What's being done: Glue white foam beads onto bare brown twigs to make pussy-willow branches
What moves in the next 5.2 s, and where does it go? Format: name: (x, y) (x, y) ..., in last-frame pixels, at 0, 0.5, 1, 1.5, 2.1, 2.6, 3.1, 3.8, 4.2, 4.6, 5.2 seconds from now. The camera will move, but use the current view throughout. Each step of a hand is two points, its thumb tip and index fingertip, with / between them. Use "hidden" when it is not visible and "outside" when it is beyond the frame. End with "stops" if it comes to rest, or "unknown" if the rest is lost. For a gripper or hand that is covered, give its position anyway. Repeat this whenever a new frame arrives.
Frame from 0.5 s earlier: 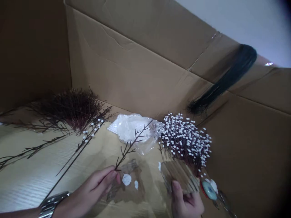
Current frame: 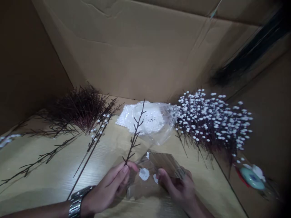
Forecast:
bare brown twig: (135, 134) (139, 137) (143, 138) (148, 140) (150, 141) (150, 141) (150, 140) (151, 141) (150, 141) (148, 139) (143, 140)
cardboard glue spreader: (165, 165) (161, 169) (158, 160) (156, 156) (157, 155) (156, 156) (156, 155) (156, 156) (156, 155) (156, 154) (168, 167)
left hand: (129, 165)/(137, 172) (129, 163)/(133, 178) (130, 164)/(129, 180) (132, 165)/(132, 180) (132, 166)/(132, 180) (132, 167)/(133, 181) (132, 166)/(133, 178) (133, 167)/(134, 179) (132, 165)/(134, 178) (132, 165)/(134, 178) (130, 162)/(135, 176)
right hand: (160, 170)/(158, 175) (157, 176)/(151, 176) (152, 168)/(155, 188) (153, 161)/(156, 185) (154, 161)/(156, 186) (152, 161)/(156, 181) (153, 160)/(156, 182) (153, 160)/(156, 182) (152, 160)/(157, 183) (153, 160)/(157, 183) (159, 174)/(158, 175)

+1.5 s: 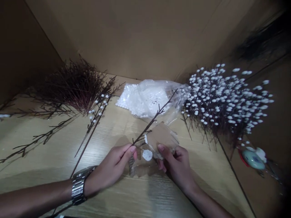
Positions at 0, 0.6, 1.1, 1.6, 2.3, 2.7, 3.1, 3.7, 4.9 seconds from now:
bare brown twig: (152, 122) (155, 123) (155, 123) (155, 122) (156, 123) (155, 122) (152, 121) (146, 122) (158, 132)
cardboard glue spreader: (161, 138) (162, 137) (162, 138) (162, 137) (162, 138) (162, 137) (162, 137) (176, 149) (171, 146)
right hand: (158, 144)/(160, 166) (159, 143)/(160, 166) (158, 143)/(160, 162) (158, 142)/(160, 162) (158, 142)/(160, 163) (158, 142)/(161, 164) (158, 143)/(161, 164) (165, 156)/(164, 157) (165, 153)/(166, 160)

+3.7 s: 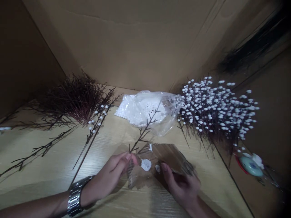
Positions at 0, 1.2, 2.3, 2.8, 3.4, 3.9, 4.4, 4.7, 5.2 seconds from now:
bare brown twig: (144, 131) (155, 141) (157, 145) (157, 144) (157, 144) (157, 144) (157, 146) (167, 143) (168, 142)
cardboard glue spreader: (171, 158) (168, 154) (164, 158) (168, 158) (175, 161) (164, 155) (168, 155) stops
left hand: (131, 154)/(136, 167) (135, 160)/(138, 172) (136, 162)/(139, 174) (136, 162)/(139, 173) (136, 162)/(138, 174) stops
right hand: (162, 165)/(161, 166) (162, 163)/(163, 170) (163, 165)/(159, 154) (166, 166)/(165, 155) (168, 166)/(166, 160) (162, 164)/(160, 164) (165, 163)/(166, 171) (163, 162)/(166, 171) (165, 163)/(171, 175)

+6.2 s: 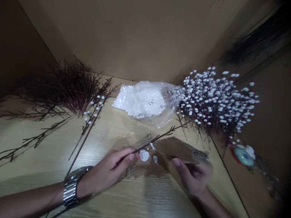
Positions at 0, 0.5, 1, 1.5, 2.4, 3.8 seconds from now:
bare brown twig: (163, 136) (146, 123) stops
cardboard glue spreader: (180, 151) (182, 152) (168, 148) (167, 149) (166, 148) (170, 143)
left hand: (136, 156)/(141, 162) (128, 146)/(130, 159) stops
right hand: (173, 158)/(171, 158) (168, 158)/(169, 157) (159, 152)/(158, 155) (159, 152)/(159, 151) (161, 152)/(161, 146) (161, 151)/(163, 158)

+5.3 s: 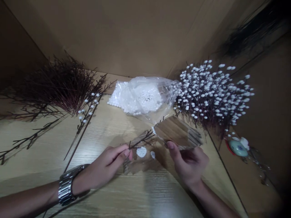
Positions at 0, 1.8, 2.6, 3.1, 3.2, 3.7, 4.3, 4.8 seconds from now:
bare brown twig: (149, 136) (151, 135) (151, 136) (152, 137) (153, 137) (153, 138) stops
cardboard glue spreader: (177, 133) hidden (178, 140) (183, 136) (180, 135) (176, 135) stops

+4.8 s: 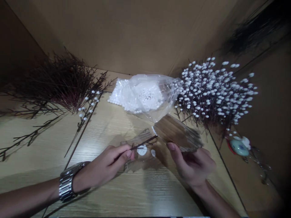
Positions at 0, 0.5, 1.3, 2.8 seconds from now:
bare brown twig: (153, 138) (153, 138) (155, 139) (160, 137)
cardboard glue spreader: (177, 133) (178, 134) (177, 135) (169, 147)
right hand: (169, 144)/(173, 154) (170, 144)/(171, 147) (170, 145)/(171, 150) (170, 154)/(169, 141)

